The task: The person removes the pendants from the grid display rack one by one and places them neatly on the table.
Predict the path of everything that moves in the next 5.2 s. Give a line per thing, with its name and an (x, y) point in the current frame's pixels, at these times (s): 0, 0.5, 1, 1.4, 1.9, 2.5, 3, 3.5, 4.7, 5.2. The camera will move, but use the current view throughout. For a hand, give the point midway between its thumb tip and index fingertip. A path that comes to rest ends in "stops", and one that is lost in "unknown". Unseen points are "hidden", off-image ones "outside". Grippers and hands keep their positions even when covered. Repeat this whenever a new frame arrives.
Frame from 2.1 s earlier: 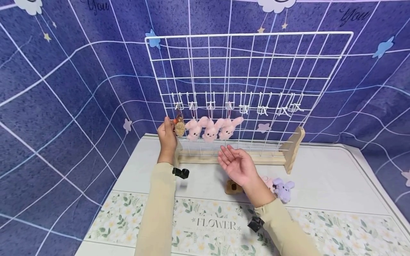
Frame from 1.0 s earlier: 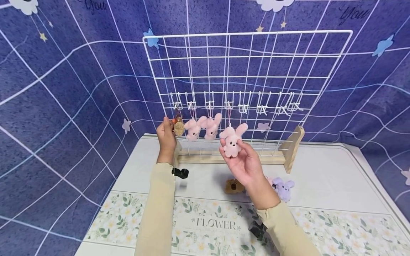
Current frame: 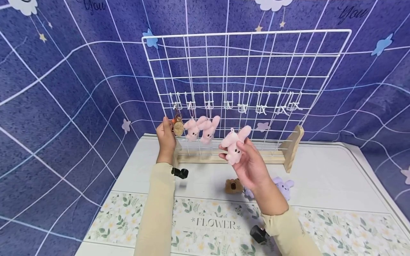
pink plush bunny pendant: (234, 147) (231, 153) (225, 157) (223, 160) (220, 170) (218, 181) stops
right hand: (231, 139) (230, 145) (222, 146) (219, 148) (214, 159) (214, 169) (213, 172) (214, 174) (207, 151) (216, 139)

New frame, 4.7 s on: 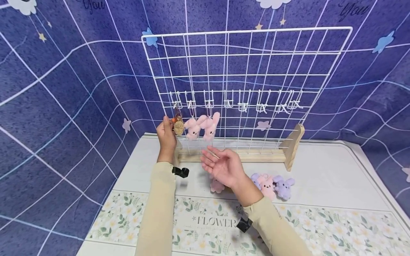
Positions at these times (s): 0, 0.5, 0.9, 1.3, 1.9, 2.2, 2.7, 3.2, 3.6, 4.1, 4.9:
pink plush bunny pendant: (209, 127) (213, 129) (214, 136) (216, 132) (218, 134) (213, 138) (210, 146) (207, 152) (210, 154) (209, 161) (206, 169)
right hand: (207, 150) (216, 138) (216, 134) (219, 130) (217, 132) (212, 137) (205, 143) (203, 147) (206, 147) (203, 152) (200, 162)

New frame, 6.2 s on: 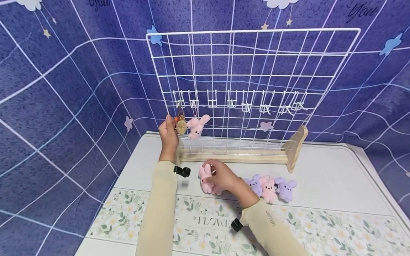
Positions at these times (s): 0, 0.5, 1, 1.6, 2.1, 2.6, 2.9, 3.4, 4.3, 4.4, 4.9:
pink plush bunny pendant: (196, 128) (196, 128) (196, 128) (196, 128) (196, 128) (196, 128) (199, 127) (203, 136) (205, 140) stops
right hand: (200, 174) (199, 173) (201, 174) (203, 173) (194, 165) (200, 144) (201, 141) (202, 139) (204, 142) stops

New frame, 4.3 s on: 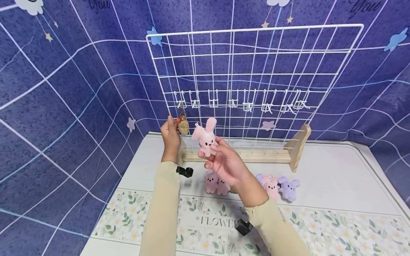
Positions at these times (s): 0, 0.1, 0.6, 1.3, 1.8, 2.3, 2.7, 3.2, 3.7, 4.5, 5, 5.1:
pink plush bunny pendant: (207, 140) (207, 140) (208, 143) (208, 148) (208, 150) (210, 159) (207, 158) (205, 165) (201, 173) (198, 181) stops
right hand: (206, 143) (206, 143) (206, 144) (207, 146) (206, 147) (205, 151) (202, 153) (201, 160) (199, 165) (197, 172) stops

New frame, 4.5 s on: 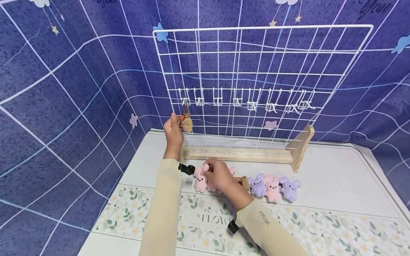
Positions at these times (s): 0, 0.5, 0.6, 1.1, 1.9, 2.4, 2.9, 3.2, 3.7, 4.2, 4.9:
brown plush pendant with orange bead: (188, 124) (188, 124) (188, 124) (188, 124) (185, 126) (185, 130) (191, 136) (204, 139) (204, 142) (198, 151) (192, 157)
right hand: (199, 170) (201, 170) (201, 170) (193, 151) (181, 127) (180, 132) (183, 138) (191, 141) (198, 144) (194, 152) (187, 159)

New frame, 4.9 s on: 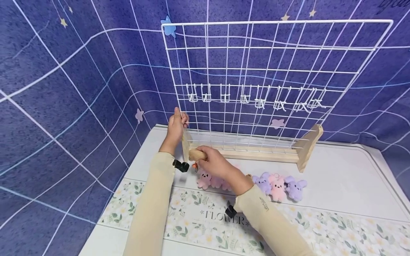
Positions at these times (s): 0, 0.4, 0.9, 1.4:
brown plush pendant with orange bead: (197, 154) (195, 158) (194, 166) (194, 172)
right hand: (192, 156) (190, 160) (188, 163) (189, 171)

